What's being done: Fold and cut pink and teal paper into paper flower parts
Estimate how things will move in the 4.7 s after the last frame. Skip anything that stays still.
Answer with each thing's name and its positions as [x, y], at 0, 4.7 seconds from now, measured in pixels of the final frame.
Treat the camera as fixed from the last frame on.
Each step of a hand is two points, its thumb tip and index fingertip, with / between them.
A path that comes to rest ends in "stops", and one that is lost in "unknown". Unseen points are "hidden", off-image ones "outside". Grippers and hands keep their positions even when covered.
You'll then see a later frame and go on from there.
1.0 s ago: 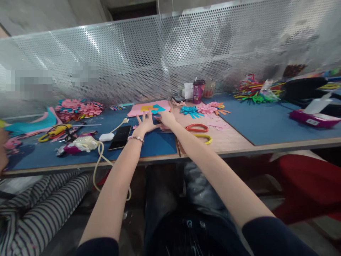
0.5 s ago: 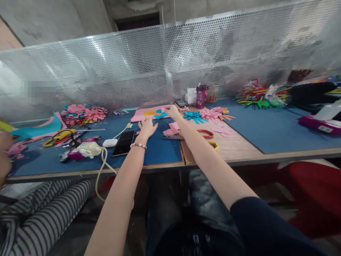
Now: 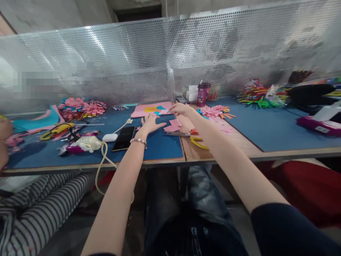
folded pink paper piece: [165, 112] [172, 110]
left hand: [166, 124]/[161, 118] [171, 114]/[170, 112]

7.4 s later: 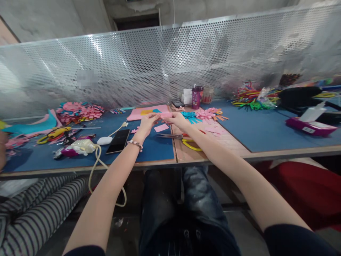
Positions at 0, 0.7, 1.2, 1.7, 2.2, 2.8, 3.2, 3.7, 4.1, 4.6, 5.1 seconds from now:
left hand: [161, 115]/[159, 115] [161, 116]/[160, 115] [160, 115]/[160, 115] [161, 115]/[161, 115] [160, 115]/[160, 115] [160, 114]/[160, 115] [161, 116]/[161, 116] [164, 118]/[164, 119] [164, 119]/[164, 121] [164, 119]/[164, 121] [161, 117]/[162, 116]
right hand: [163, 119]/[162, 118] [163, 118]/[163, 118] [163, 118]/[163, 118] [163, 118]/[163, 119] [164, 118]/[163, 118] [164, 118]/[164, 119] [164, 118]/[164, 119] [164, 120]/[166, 120] [163, 121]/[167, 125] [163, 121]/[166, 124] [165, 121]/[164, 120]

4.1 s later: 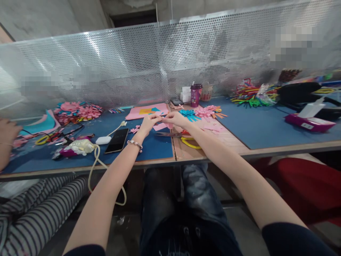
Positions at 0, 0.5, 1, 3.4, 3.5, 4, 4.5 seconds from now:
scissors with red and yellow handles: [182, 137] [182, 137] [182, 137] [180, 136] [181, 136] [185, 119] [181, 115]
folded pink paper piece: [161, 116] [162, 116] [164, 116] [152, 115] [153, 116] [149, 113] [153, 116]
left hand: [162, 118]/[162, 120] [162, 118]/[163, 119] [160, 115]/[160, 115] [155, 114]/[155, 113] [155, 114]/[154, 113] [152, 112]/[151, 112] [155, 115]/[155, 115]
right hand: [161, 120]/[166, 123] [161, 120]/[164, 123] [163, 120]/[162, 118] [189, 143]/[189, 133] [187, 142]/[189, 131] [183, 128]/[187, 125] [182, 119]/[183, 120]

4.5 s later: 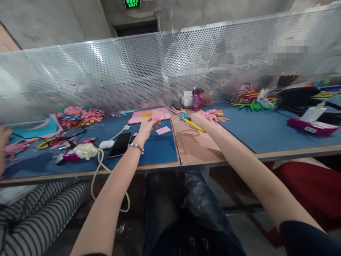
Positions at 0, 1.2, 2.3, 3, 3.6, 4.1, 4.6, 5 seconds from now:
scissors with red and yellow handles: [184, 118] [186, 124] stops
folded pink paper piece: [156, 119] [163, 118] stops
left hand: [159, 118]/[158, 118] [167, 120]/[167, 120] [167, 120]/[167, 119] [166, 121]/[167, 120] [167, 121]/[168, 120] [167, 120]/[167, 121] [167, 121]/[165, 123] [167, 121]/[165, 124]
right hand: [185, 122]/[186, 123] [190, 130]/[189, 130] stops

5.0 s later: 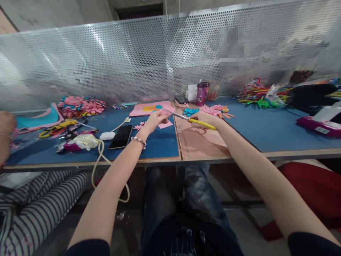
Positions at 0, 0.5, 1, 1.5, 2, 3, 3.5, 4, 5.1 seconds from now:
scissors with red and yellow handles: [191, 120] [191, 120] [191, 120] [191, 121] [191, 121] [186, 127] [181, 133] [181, 133] [178, 130]
folded pink paper piece: [165, 113] [165, 113] [165, 113] [165, 114] [165, 114] [158, 111] [163, 111] [161, 112] [160, 112]
left hand: [170, 115]/[168, 118] [170, 115]/[168, 118] [170, 115]/[168, 118] [171, 116]/[168, 119] [170, 116]/[167, 118] [159, 107]/[161, 109] [164, 113]/[164, 114] [163, 113]/[163, 114] [161, 111]/[160, 110]
right hand: [194, 126]/[192, 127] [192, 127]/[192, 127] [193, 127]/[192, 127] [193, 125]/[193, 127] [193, 126]/[192, 127] [187, 129]/[192, 130] [174, 123]/[179, 124] [186, 121]/[187, 121] [183, 132]/[186, 129]

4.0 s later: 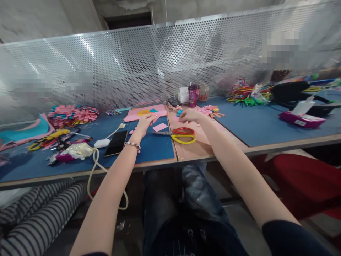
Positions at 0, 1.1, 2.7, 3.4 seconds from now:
scissors with red and yellow handles: [175, 134] [173, 132] [173, 118] [172, 120]
left hand: [157, 117]/[157, 118] [154, 116]/[153, 114] stops
right hand: [179, 123]/[181, 123] [177, 134]/[180, 131] [171, 121]/[175, 126] [170, 123]/[175, 127]

